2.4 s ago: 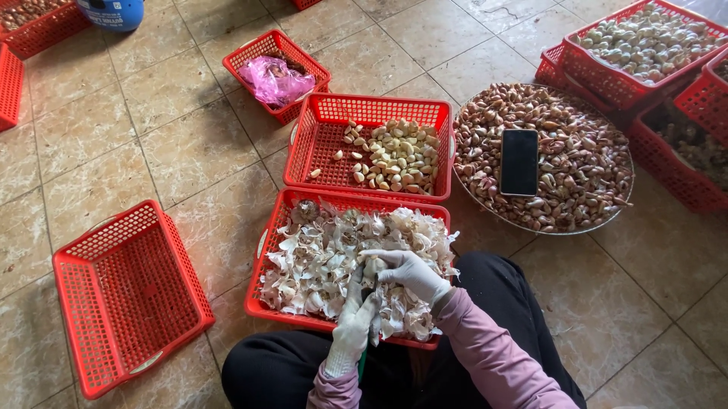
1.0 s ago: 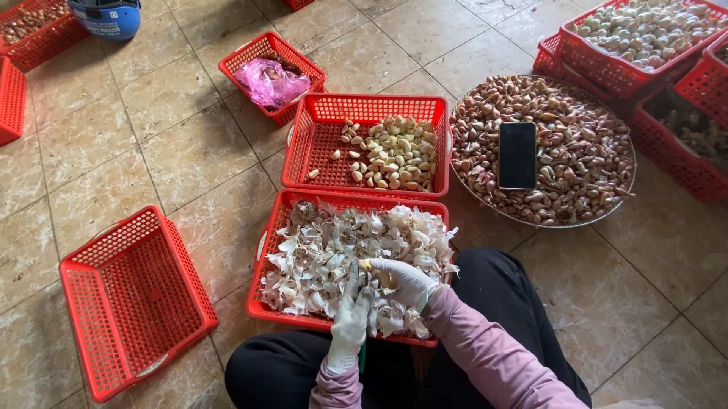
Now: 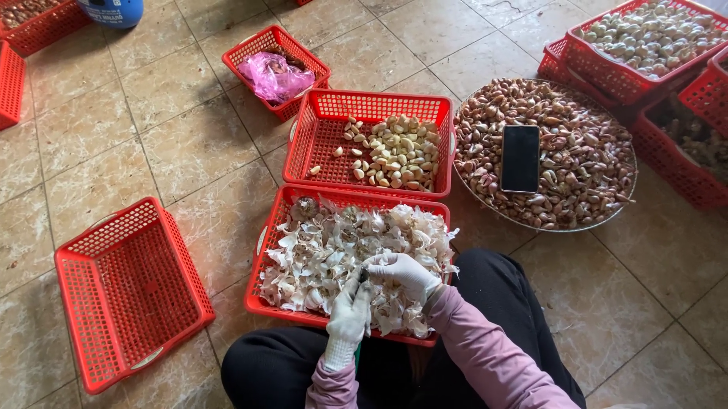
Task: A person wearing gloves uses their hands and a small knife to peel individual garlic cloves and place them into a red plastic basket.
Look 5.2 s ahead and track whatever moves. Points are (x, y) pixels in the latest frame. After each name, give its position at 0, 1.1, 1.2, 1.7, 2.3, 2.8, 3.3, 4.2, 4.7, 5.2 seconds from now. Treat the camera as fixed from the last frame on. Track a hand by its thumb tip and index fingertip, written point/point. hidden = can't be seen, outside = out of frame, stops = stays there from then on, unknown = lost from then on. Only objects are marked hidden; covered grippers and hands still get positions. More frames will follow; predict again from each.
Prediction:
small knife with green handle: (359, 318) (371, 298) (371, 298) (364, 304) (339, 316) (361, 312) (363, 297) (361, 315) (353, 323) (349, 323)
left hand: (364, 287)/(362, 266) (382, 286)/(368, 270) (381, 286)/(369, 264) (378, 291)/(367, 258) (338, 284)/(326, 264) (370, 291)/(363, 264) (372, 285)/(360, 261) (373, 288)/(353, 253) (345, 282)/(333, 260) (336, 278)/(349, 269)
right hand: (370, 269)/(365, 267) (377, 257)/(372, 260) (377, 259)/(372, 261) (378, 259)/(365, 251) (381, 274)/(360, 262) (373, 266)/(365, 258) (375, 267)/(362, 254) (373, 270)/(363, 262) (380, 259)/(370, 251) (378, 277)/(364, 248)

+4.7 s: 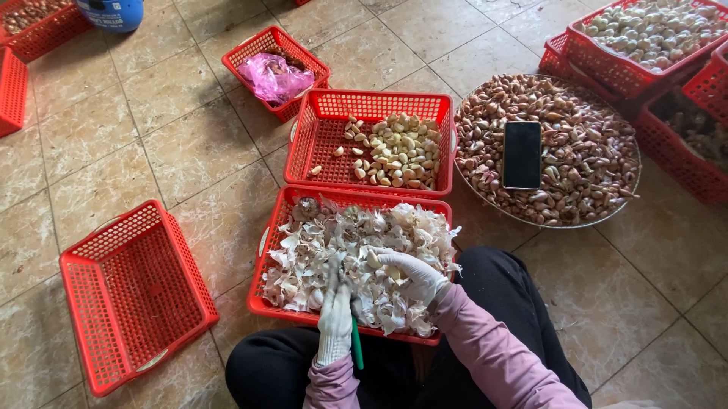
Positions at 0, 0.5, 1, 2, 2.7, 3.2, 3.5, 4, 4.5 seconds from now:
small knife with green handle: (353, 323) (348, 323) (363, 322) (364, 325) (358, 310) (366, 322) (364, 317) (369, 313) (349, 315)
garlic clove: hidden hidden hidden hidden (355, 269) (373, 259) (369, 258) (372, 261) (372, 266)
small chunk of unpeeled garlic: hidden (355, 314) (368, 310) (369, 312) (366, 303) (376, 315) (373, 314) (364, 309) (357, 305)
left hand: (344, 282)/(332, 260) (334, 278)/(348, 269) (356, 280)/(353, 264) (349, 284)/(353, 268) (343, 282)/(353, 268) (369, 292)/(374, 269) (365, 290)/(367, 265) (373, 289)/(372, 270) (326, 281)/(343, 278)
right hand: (379, 258)/(368, 251) (377, 276)/(363, 248) (375, 274)/(373, 228) (410, 219)/(399, 211) (382, 257)/(365, 252) (381, 256)/(376, 257) (377, 262)/(370, 246) (373, 267)/(359, 254) (380, 260)/(368, 246)

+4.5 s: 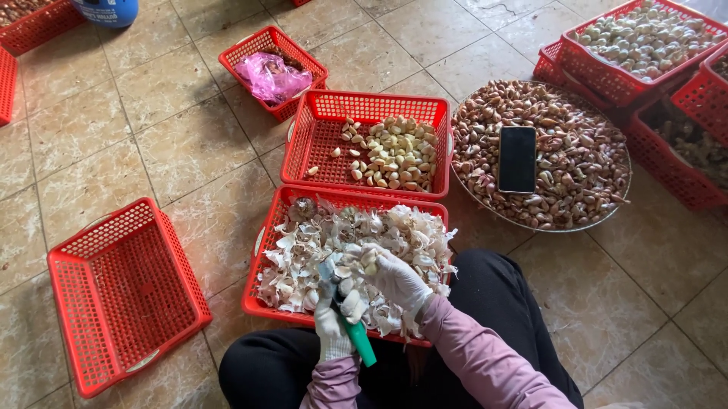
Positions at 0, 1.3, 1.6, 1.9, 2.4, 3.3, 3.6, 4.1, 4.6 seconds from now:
small knife with green handle: (346, 315) (366, 315) (367, 316) (371, 305) (359, 318) (370, 321) (350, 317) (350, 318) (364, 319)
garlic clove: (370, 266) (372, 264) (377, 260) (382, 257) (365, 265) (369, 272) (360, 275) (360, 271) (358, 266)
small chunk of unpeeled garlic: (354, 306) hidden hidden hidden (368, 315) (377, 313) (359, 312) (360, 313) (371, 313)
left hand: (323, 281)/(340, 278) (375, 292)/(366, 260) (373, 296)/(372, 266) (386, 299)/(378, 269) (366, 292)/(360, 260) (370, 284)/(371, 259) (336, 281)/(354, 288) (338, 286)/(355, 293) (361, 286)/(358, 267)
right hand: (378, 261)/(366, 246) (379, 255)/(364, 248) (383, 255)/(370, 244) (391, 247)/(370, 248) (372, 264)/(365, 257) (376, 264)/(375, 264) (379, 268)/(370, 250) (368, 266)/(364, 256) (367, 268)/(368, 259)

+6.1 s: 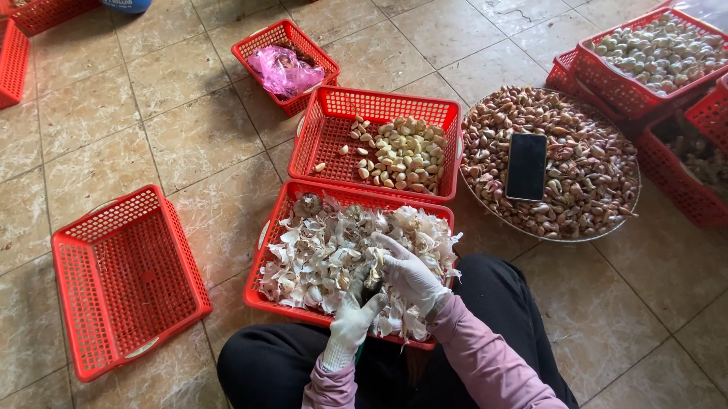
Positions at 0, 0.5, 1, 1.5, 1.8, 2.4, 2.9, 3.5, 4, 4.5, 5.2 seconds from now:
small knife with green handle: (365, 309) (366, 298) (360, 311) (365, 296) (365, 292) (364, 298) (370, 294) (363, 289) (365, 315) (368, 304) (372, 292)
garlic clove: (377, 265) (371, 259) (369, 266) (366, 262) (361, 266) (366, 270) (378, 262) (371, 264) (374, 264) stops
left hand: (384, 296)/(372, 263) (383, 293)/(364, 259) (346, 264)/(361, 282) (381, 288)/(378, 269) (379, 283)/(371, 266) (378, 295)/(379, 290) (385, 295)/(379, 266) (378, 284)/(368, 262) (371, 287)/(371, 262) (382, 289)/(375, 266) (384, 287)/(372, 258)
right hand: (383, 261)/(375, 236) (377, 267)/(369, 254) (371, 271)/(365, 263) (379, 268)/(366, 257) (376, 267)/(373, 271) (381, 266)/(369, 262) (381, 260)/(381, 261) (379, 264)/(365, 261) (383, 260)/(373, 250) (385, 259)/(378, 251) (383, 260)/(372, 255)

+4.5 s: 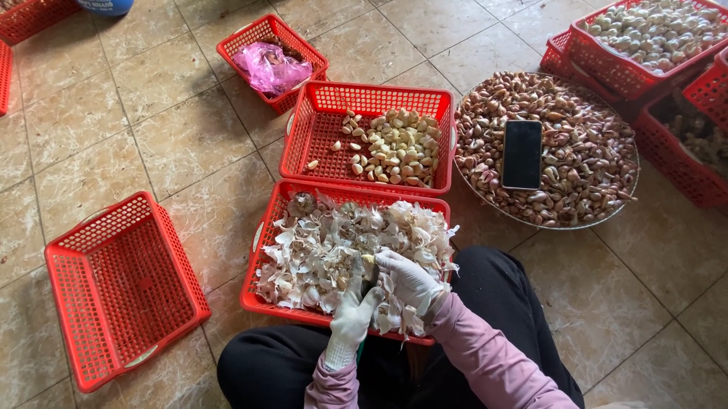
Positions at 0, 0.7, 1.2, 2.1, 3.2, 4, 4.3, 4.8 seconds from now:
small knife with green handle: (364, 307) (367, 294) (354, 318) (285, 305) (272, 299) (278, 300) (287, 299) (366, 312)
small chunk of unpeeled garlic: hidden hidden (363, 306) (296, 299) (281, 288) (289, 291) (299, 291) hidden
whole garlic bulb: hidden hidden hidden hidden hidden hidden (331, 234) (381, 259)
left hand: (378, 292)/(370, 268) (379, 290)/(366, 260) (349, 279)/(342, 262) (272, 284)/(283, 288) (260, 279)/(268, 278) (267, 281)/(271, 273) (255, 283)/(276, 282) (381, 297)/(370, 254)
right hand: (379, 261)/(372, 253) (377, 262)/(366, 258) (399, 220)/(390, 207) (313, 223)/(316, 221) (326, 240)/(326, 221) (328, 234)/(329, 216) (333, 240)/(331, 225) (388, 241)/(371, 243)

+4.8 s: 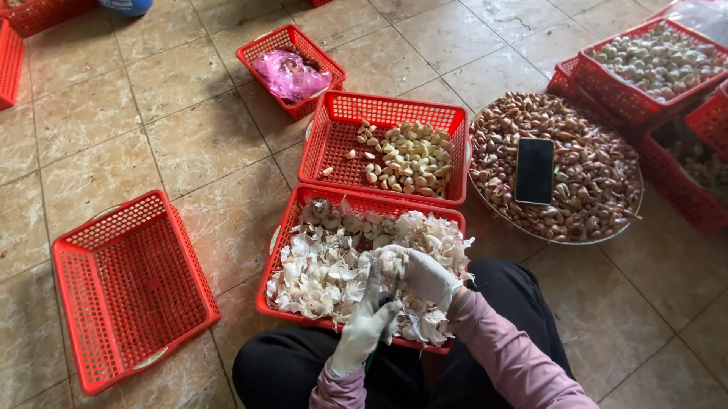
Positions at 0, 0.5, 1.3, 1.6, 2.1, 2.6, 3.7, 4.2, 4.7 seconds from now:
whole garlic bulb: (390, 267) (398, 268) (403, 276) (398, 279) (406, 287) (406, 289) (405, 293) (405, 298) (414, 298)
left hand: (392, 303)/(381, 262) (400, 301)/(394, 274) (366, 274)/(381, 276) (374, 286)/(382, 280) (388, 296)/(381, 264) (395, 299)/(393, 271) (383, 295)/(387, 275) (366, 287)/(380, 272) (374, 273)/(378, 270)
right hand: (397, 250)/(380, 252) (406, 251)/(396, 257) (398, 255)/(399, 262) (391, 270)/(382, 257) (399, 265)/(391, 258) (401, 263)/(389, 262) (393, 270)/(386, 271) (390, 274)/(383, 275) (387, 284)/(384, 273)

